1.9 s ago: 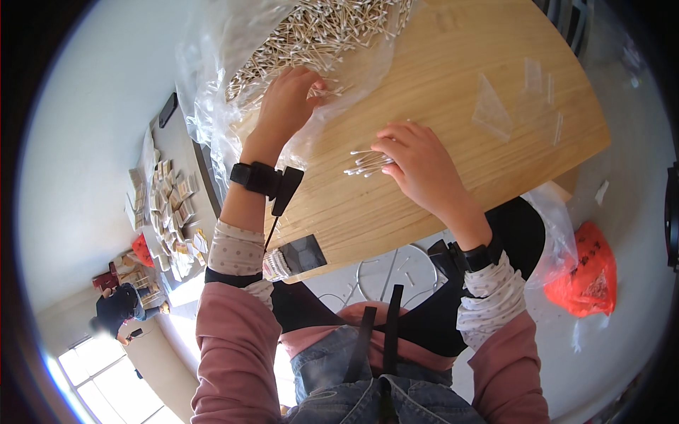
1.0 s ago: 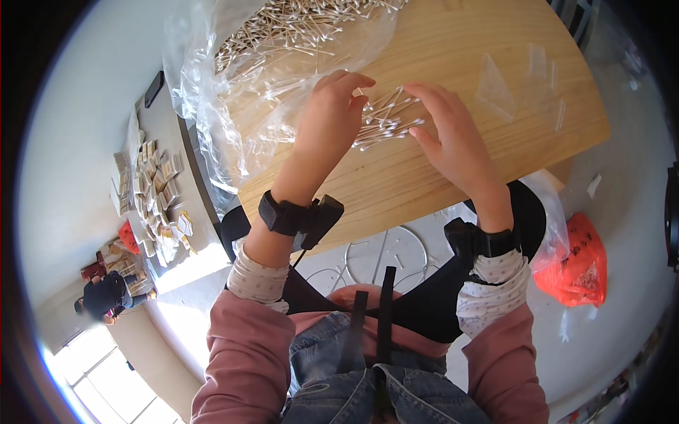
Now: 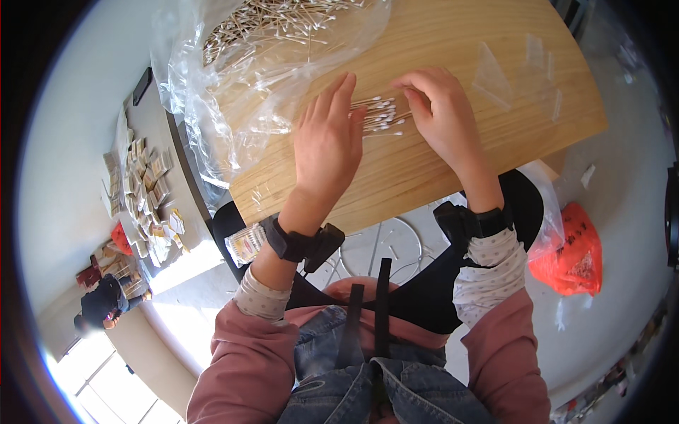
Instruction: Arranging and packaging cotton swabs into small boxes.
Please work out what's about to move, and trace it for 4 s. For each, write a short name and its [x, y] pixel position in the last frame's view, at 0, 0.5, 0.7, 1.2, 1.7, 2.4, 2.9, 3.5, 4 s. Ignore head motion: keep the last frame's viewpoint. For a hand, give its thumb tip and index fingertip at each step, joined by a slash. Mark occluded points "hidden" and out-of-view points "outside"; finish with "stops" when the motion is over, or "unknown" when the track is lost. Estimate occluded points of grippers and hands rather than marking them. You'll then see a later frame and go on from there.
bunch of cotton swabs: [371, 116] [365, 113] [362, 114] [363, 111] [360, 105] [370, 109] [381, 114] [349, 122] [358, 123]
left hand: [369, 110]/[355, 77] [416, 139]/[363, 79] [416, 144]/[360, 82] [411, 156]/[358, 94] [416, 159]/[355, 83] [422, 167]/[371, 102] [384, 141]/[355, 95] [276, 123]/[284, 97] [293, 126]/[298, 95]
right hand: [405, 93]/[399, 89] [428, 103]/[420, 93] [421, 115]/[413, 110] [433, 110]/[435, 109] [413, 124]/[415, 115] [406, 95]/[411, 80] [394, 86]/[405, 71] [374, 90]/[377, 78] [401, 86]/[385, 76]

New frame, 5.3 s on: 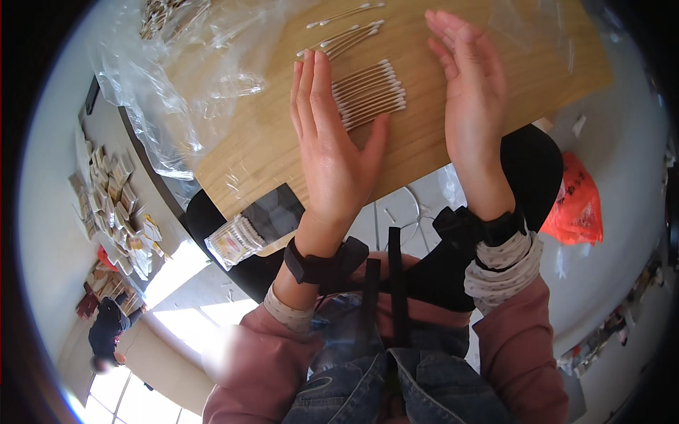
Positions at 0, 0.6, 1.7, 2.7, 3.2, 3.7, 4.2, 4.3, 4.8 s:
bunch of cotton swabs: [367, 94] [359, 94] [368, 108] [370, 110] [369, 121] [367, 111] [374, 117] stops
single cotton swab: hidden hidden hidden [369, 107] [369, 84] hidden hidden hidden hidden
left hand: [376, 116]/[320, 55] [281, 95]/[279, 56] [356, 112]/[354, 105] [360, 111]/[357, 106] [353, 93]/[353, 79] [404, 157]/[363, 87] [430, 179]/[369, 99] [429, 180]/[369, 100] unknown
right hand: [473, 33]/[438, 16] [423, 40]/[380, 29] [430, 49]/[438, 21] [407, 57]/[403, 33] [389, 77]/[385, 69] [583, 183]/[587, 174] [400, 90]/[391, 77] [406, 96]/[397, 83] [406, 99]/[393, 85]

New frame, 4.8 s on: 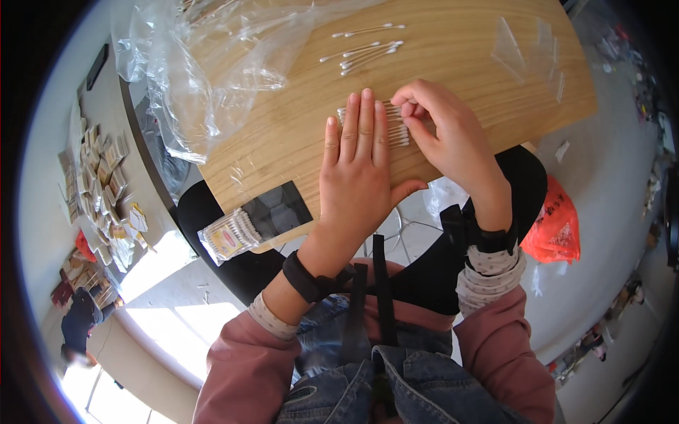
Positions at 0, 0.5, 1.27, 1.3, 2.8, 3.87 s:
right hand: [411, 115]/[402, 100] [419, 114]/[408, 101] [455, 65]/[424, 50] [452, 71]/[420, 54] [418, 127]/[408, 139] [422, 121]/[404, 127]

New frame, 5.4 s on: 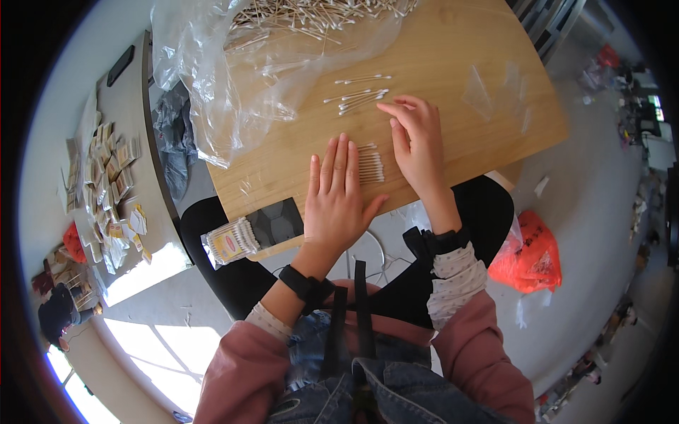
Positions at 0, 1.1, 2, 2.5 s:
bunch of cotton swabs: [363, 164] [338, 162] [342, 167] [345, 170]
left hand: [385, 194]/[351, 142] [346, 179]/[322, 141] [321, 153]/[312, 122] [293, 152]/[296, 122]
right hand: [394, 124]/[382, 109] [344, 142]/[353, 126] [317, 146]/[327, 109] [355, 126]/[359, 92]

